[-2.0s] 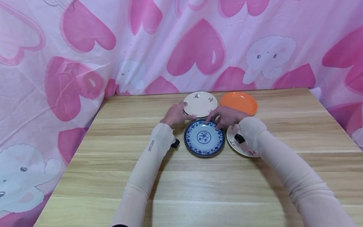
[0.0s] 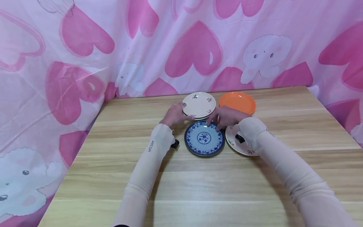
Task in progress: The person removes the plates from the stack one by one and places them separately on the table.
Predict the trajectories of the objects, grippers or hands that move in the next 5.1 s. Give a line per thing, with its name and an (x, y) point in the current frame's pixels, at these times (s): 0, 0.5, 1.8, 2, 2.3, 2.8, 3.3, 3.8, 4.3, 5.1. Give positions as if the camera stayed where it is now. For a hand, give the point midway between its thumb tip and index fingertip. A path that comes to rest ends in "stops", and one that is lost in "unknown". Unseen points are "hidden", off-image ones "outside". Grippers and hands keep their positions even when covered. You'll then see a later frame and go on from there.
left hand: (191, 111) (191, 111) (191, 112) (191, 112) (190, 112) (189, 109) (185, 107) stops
right hand: (212, 128) (213, 123) (214, 105) (214, 107) stops

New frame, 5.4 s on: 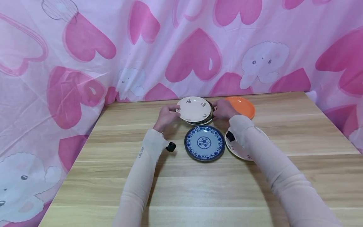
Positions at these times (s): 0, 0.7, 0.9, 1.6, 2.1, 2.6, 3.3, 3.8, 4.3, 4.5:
cream plate with small flowers: (193, 109) (185, 110) (183, 112) (173, 113) (166, 121) (165, 131) (163, 140) (162, 144) stops
left hand: (180, 111) (171, 113) (169, 114) (159, 116) (153, 121) (153, 127) (152, 132) (153, 134) stops

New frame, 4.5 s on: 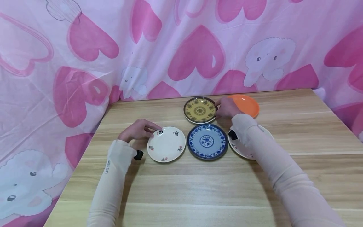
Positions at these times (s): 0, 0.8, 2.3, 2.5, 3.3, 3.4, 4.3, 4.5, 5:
left hand: (157, 134) (164, 125) (173, 109) (176, 108) (184, 109) stops

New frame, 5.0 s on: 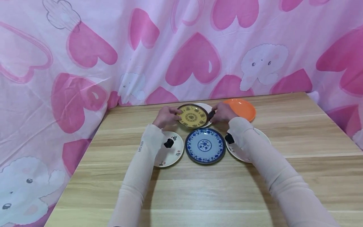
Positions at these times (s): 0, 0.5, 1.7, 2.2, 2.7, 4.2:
yellow patterned plate with brown rim: (192, 117) (190, 117) (179, 114) (174, 115) (169, 116) (164, 118)
left hand: (182, 116) (180, 116) (168, 115) (163, 117) (159, 118) (154, 120)

